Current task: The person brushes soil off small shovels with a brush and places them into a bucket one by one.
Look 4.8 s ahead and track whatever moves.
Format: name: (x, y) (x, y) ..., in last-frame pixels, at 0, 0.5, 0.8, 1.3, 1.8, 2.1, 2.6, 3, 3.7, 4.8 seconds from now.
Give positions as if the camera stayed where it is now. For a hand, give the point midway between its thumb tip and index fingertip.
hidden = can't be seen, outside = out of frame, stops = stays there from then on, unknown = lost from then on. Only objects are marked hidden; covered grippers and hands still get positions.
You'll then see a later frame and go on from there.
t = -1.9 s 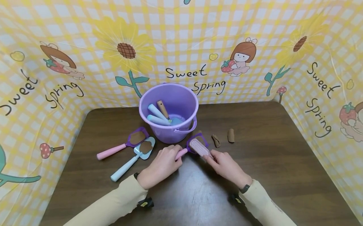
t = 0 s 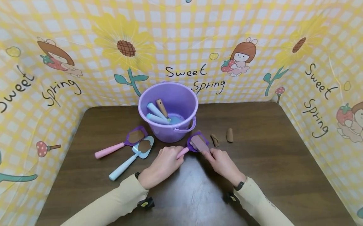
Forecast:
pink scrub brush: (202, 146) (200, 147) (202, 145) (203, 143) (204, 144) (205, 142) (207, 142) (205, 144) (206, 143) (213, 139)
right hand: (201, 155) (198, 156) (201, 154) (202, 152) (203, 153) (203, 153) (206, 151) (204, 153) (204, 153) (212, 147)

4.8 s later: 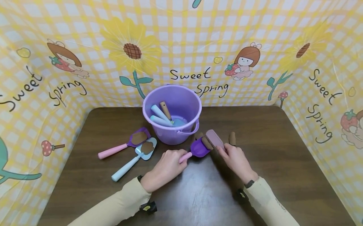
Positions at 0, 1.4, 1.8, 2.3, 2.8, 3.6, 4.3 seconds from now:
pink scrub brush: (216, 141) (214, 144) (212, 145) (219, 141) (219, 139) (206, 147) (211, 142)
brown soil clump: (207, 144) hidden hidden (214, 151) stops
right hand: (215, 150) (213, 153) (212, 154) (218, 150) (218, 151) (205, 157) (209, 153)

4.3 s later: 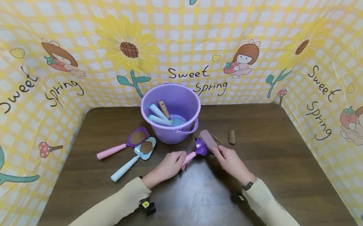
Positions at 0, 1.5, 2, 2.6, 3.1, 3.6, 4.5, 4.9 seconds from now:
pink scrub brush: (210, 141) (218, 139) (217, 139) (223, 137) (232, 136) (234, 138) stops
purple shovel with pink handle: (195, 153) (194, 151) (196, 153) (197, 154) (195, 142) (176, 108) (172, 122) (173, 122)
left hand: (180, 157) (180, 156) (182, 157) (182, 158) (177, 148) (161, 113) (163, 119) (163, 119)
right hand: (209, 152) (214, 151) (214, 150) (219, 148) (227, 147) (228, 148) (229, 151) (227, 151)

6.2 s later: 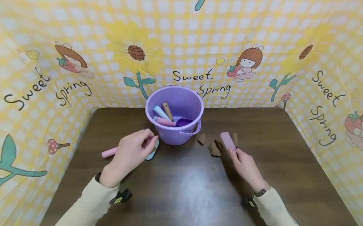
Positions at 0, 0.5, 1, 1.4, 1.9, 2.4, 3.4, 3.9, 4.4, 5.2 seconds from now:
pink scrub brush: (229, 143) (229, 145) (226, 146) (226, 146) (222, 148) (215, 150) (209, 151) (210, 148) stops
light blue shovel: (151, 154) (140, 159) (139, 159) (144, 161) (161, 164) (184, 161) (195, 153) stops
brown soil clump: (150, 147) (150, 147) (149, 148) (155, 153) (174, 156) (196, 154) (209, 145) (205, 145) stops
left hand: (148, 140) (132, 160) (130, 163) (133, 163) (149, 165) (172, 162) (183, 156) (184, 154) (181, 157) (183, 157)
right hand: (225, 154) (225, 155) (224, 156) (223, 157) (219, 158) (213, 161) (207, 162) (206, 159) stops

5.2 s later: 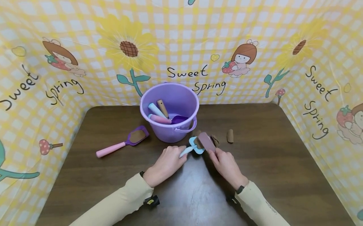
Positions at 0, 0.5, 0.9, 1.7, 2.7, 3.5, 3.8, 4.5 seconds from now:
brown soil clump: (199, 143) (199, 144) (200, 144) (200, 142) (202, 143) (203, 141) (205, 140) (207, 128)

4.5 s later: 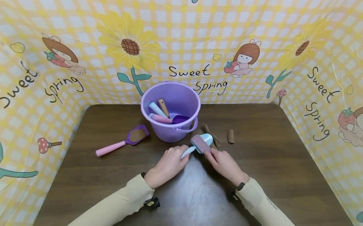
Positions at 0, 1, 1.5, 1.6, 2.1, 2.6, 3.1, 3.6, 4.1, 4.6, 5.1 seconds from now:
pink scrub brush: (202, 146) (212, 140) (207, 145) (211, 141) (207, 144) (215, 140) (221, 135) (210, 140) (215, 138) (206, 143) (208, 142)
right hand: (202, 155) (209, 151) (206, 154) (209, 152) (206, 154) (214, 151) (218, 147) (208, 153) (211, 150) (204, 154) (205, 153)

